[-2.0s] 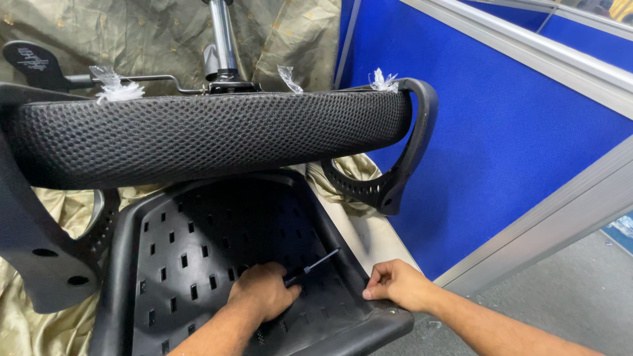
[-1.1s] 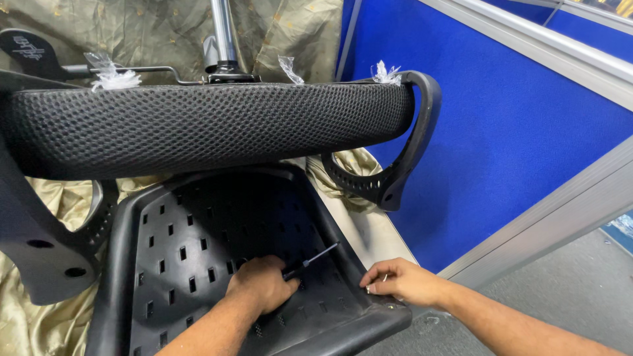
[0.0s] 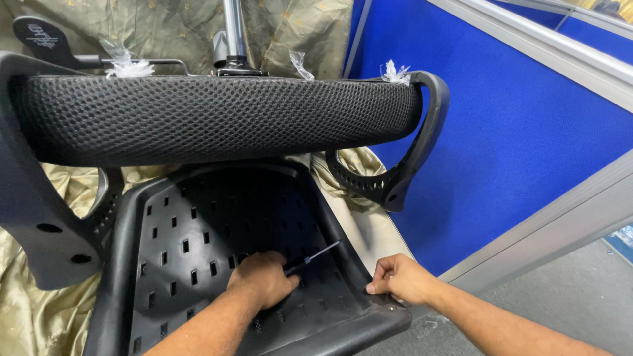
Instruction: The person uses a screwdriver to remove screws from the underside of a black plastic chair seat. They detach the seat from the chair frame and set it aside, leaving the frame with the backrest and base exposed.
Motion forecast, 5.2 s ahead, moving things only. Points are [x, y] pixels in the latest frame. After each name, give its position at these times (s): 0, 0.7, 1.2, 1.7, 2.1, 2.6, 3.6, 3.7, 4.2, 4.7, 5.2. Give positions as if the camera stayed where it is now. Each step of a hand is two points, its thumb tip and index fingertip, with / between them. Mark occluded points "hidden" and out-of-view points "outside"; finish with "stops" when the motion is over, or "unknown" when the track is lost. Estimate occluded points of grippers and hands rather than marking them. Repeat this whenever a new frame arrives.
black-handled screwdriver: [306, 261] [305, 261] [305, 259] [307, 261] [305, 258] [305, 260] outside outside outside outside outside
black perforated plastic chair backrest: [235, 263] [237, 264] [236, 263] [239, 263] [236, 262] [237, 263] [244, 278] [244, 280] [258, 322] outside outside
left hand: [296, 280]/[279, 266] [297, 279]/[279, 265] [297, 278]/[280, 265] [298, 278]/[280, 268] [296, 277]/[279, 262] [296, 279]/[279, 264] outside outside outside outside outside
right hand: [368, 290]/[379, 288] [367, 290]/[375, 288] [363, 289]/[373, 287] [364, 291]/[373, 290] [363, 288]/[369, 287] [362, 284]/[372, 282] [364, 304]/[364, 321] [365, 307]/[365, 324] outside outside outside

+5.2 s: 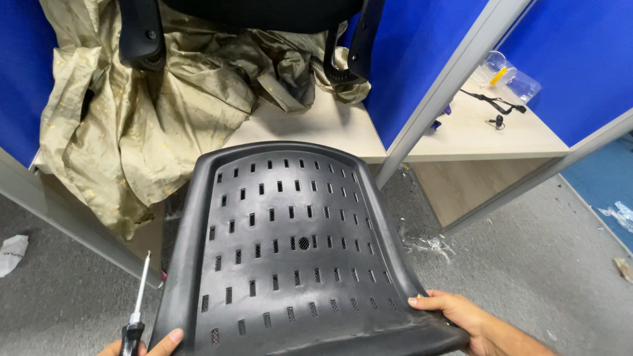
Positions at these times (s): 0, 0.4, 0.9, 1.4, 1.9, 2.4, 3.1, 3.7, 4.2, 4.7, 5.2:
black-handled screwdriver: [135, 319] outside [171, 347] [204, 301] [199, 325] [230, 320] [223, 333] [226, 337] [231, 333] [238, 317] [290, 240]
black perforated plastic chair backrest: [293, 249] [291, 286] [305, 321] [296, 303] [356, 274] [357, 251] [365, 252] [373, 246] [364, 236] [363, 225] [376, 223]
left hand: [176, 326]/[155, 345] [182, 342]/outside [190, 328]/[178, 348] [215, 297]/[210, 317] [219, 326]/[215, 341] [245, 320]/[245, 336] [237, 329]/[237, 347] [239, 334]/[238, 353] [244, 331]/[244, 349] [250, 316]/[250, 333] [291, 246]/[301, 256]
right hand: [413, 301]/[408, 303] [424, 317]/[425, 322] [409, 303]/[404, 316] [365, 314]/[359, 301] [373, 271]/[367, 260] [369, 243]/[363, 240] [379, 243]/[368, 237] [381, 227]/[374, 220] [358, 223]/[358, 212] [368, 224]/[369, 209] [349, 240]/[338, 244]

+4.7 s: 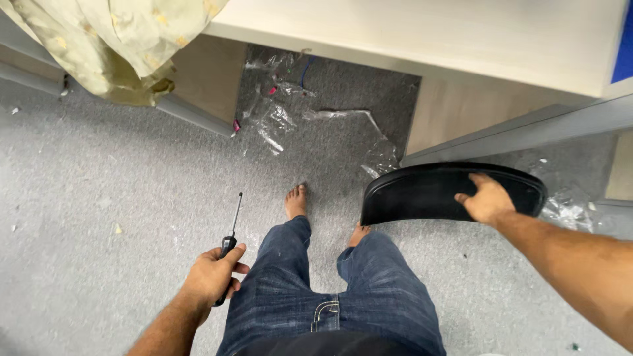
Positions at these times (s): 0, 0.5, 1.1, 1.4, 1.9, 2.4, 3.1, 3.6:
black-handled screwdriver: [230, 239] [291, 195] hidden hidden hidden hidden hidden hidden
black perforated plastic chair backrest: [450, 193] [457, 229] [457, 229] [457, 229] [457, 229] [457, 229] [457, 229] hidden
left hand: [241, 246]/[239, 260] [285, 206]/[299, 225] unknown
right hand: [457, 194]/[473, 172] [389, 237]/[376, 224] unknown

